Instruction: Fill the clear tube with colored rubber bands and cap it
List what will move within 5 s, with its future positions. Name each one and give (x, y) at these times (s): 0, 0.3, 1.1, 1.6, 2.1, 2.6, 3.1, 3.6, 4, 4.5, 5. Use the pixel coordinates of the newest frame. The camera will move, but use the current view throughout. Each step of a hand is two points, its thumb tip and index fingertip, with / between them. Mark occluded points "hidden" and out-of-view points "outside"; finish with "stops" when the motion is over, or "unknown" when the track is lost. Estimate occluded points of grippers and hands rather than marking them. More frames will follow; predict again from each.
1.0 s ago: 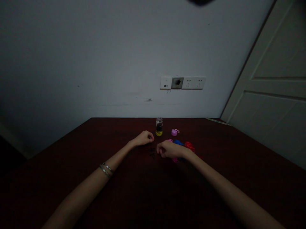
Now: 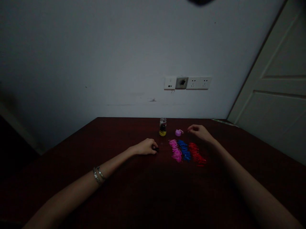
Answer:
bunch of black rubber bands: (157, 149) (157, 150) (161, 119) (163, 120) (163, 119) hidden hidden hidden hidden hidden hidden
black rubber band: hidden hidden hidden hidden hidden hidden (155, 133) (152, 126) (154, 133) (154, 133) (160, 115)
left hand: (156, 153)/(158, 150) (155, 152)/(158, 151) (158, 120)/(160, 121) (161, 118)/(163, 119) (164, 117)/(164, 117) (153, 128)/(154, 128) (154, 133)/(155, 134) (151, 123)/(152, 124) (152, 132)/(152, 131) (152, 133)/(153, 134) (159, 114)/(159, 115)
right hand: (190, 131)/(188, 131) (199, 135)/(198, 135) stops

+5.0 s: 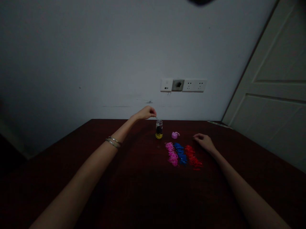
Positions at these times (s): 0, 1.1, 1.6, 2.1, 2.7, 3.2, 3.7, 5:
bunch of pink rubber bands: hidden hidden hidden (173, 157) (174, 155) (173, 153) (172, 133) (160, 120)
left hand: (155, 116)/(156, 117) (147, 125)/(148, 125) (145, 130)/(147, 129) stops
right hand: (195, 138)/(194, 138) (195, 138)/(194, 138) (194, 136)/(191, 135) (177, 165)/(172, 155) (176, 158)/(175, 158) (176, 155)/(174, 155) (173, 133)/(172, 134) (161, 121)/(159, 121)

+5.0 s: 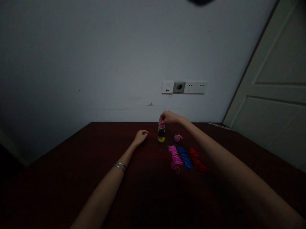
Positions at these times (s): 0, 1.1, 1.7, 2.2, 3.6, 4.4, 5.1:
bunch of pink rubber bands: hidden hidden (178, 157) (176, 157) (161, 122) (161, 125) (160, 127)
left hand: (146, 134)/(149, 134) (146, 126)/(148, 125) (179, 162)/(182, 157) (176, 161)/(178, 160) (159, 122)/(160, 121) (160, 124)/(162, 124) (158, 119)/(158, 120)
right hand: (163, 124)/(160, 124) (191, 136)/(190, 136) (198, 140)/(196, 141) stops

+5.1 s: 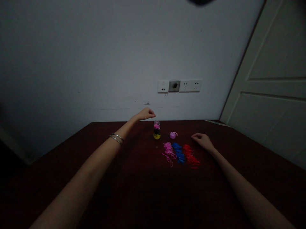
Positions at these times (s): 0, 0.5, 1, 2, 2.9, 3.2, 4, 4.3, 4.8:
bunch of pink rubber bands: hidden hidden (168, 146) (167, 144) (158, 121) (157, 122) (157, 125) hidden hidden
left hand: (154, 117)/(154, 119) (140, 128)/(141, 132) (140, 129)/(141, 133) (140, 129)/(141, 133) (140, 129)/(141, 133) (140, 128)/(141, 133) (139, 115)/(142, 117) (165, 132)/(165, 131) (169, 154)/(169, 151)
right hand: (193, 137)/(192, 138) (192, 136)/(191, 137) (171, 147)/(168, 142) (169, 143)/(166, 143) (158, 119)/(157, 118) (157, 120)/(156, 120) (190, 133)/(189, 133) (191, 136)/(189, 137) (190, 138)/(189, 139)

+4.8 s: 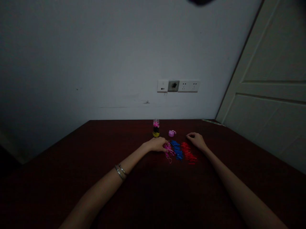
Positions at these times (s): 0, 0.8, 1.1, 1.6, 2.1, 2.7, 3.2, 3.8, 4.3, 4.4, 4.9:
bunch of pink rubber bands: (167, 146) (166, 145) (164, 142) (155, 119) (156, 119) (156, 121) stops
left hand: (168, 151)/(168, 148) (163, 148)/(164, 148) (164, 143)/(163, 143) (154, 119)/(154, 120) (156, 119)/(155, 119) (155, 121)/(155, 121) (156, 116)/(156, 118) (144, 125)/(145, 129) (144, 127)/(145, 131) stops
right hand: (188, 136)/(186, 137) (188, 136)/(187, 137) (188, 136)/(187, 138) (188, 136)/(186, 137) (187, 136)/(186, 137) (187, 137)/(186, 137) (187, 137)/(186, 138) (187, 137)/(187, 137) (184, 135)/(183, 134) (179, 135)/(178, 134) (165, 145)/(162, 138)

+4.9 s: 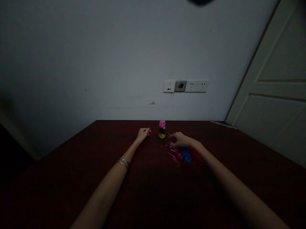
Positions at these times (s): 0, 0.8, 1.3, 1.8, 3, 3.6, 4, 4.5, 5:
bunch of pink rubber bands: (172, 144) (171, 142) (168, 124) (163, 120) stops
left hand: (150, 128)/(151, 133) (150, 129)/(151, 133) (149, 128)/(151, 133) (150, 129)/(151, 133) (150, 129)/(151, 133) (149, 129)/(151, 133) (149, 128)/(151, 132) (159, 129)/(159, 133) (176, 153)/(179, 148)
right hand: (171, 147)/(168, 140) (173, 144)/(170, 145) (169, 125)/(168, 125) (164, 120)/(162, 120) (157, 116)/(164, 123) (164, 113)/(167, 120) (187, 125)/(185, 129) (197, 134)/(194, 133) (196, 136)/(193, 135)

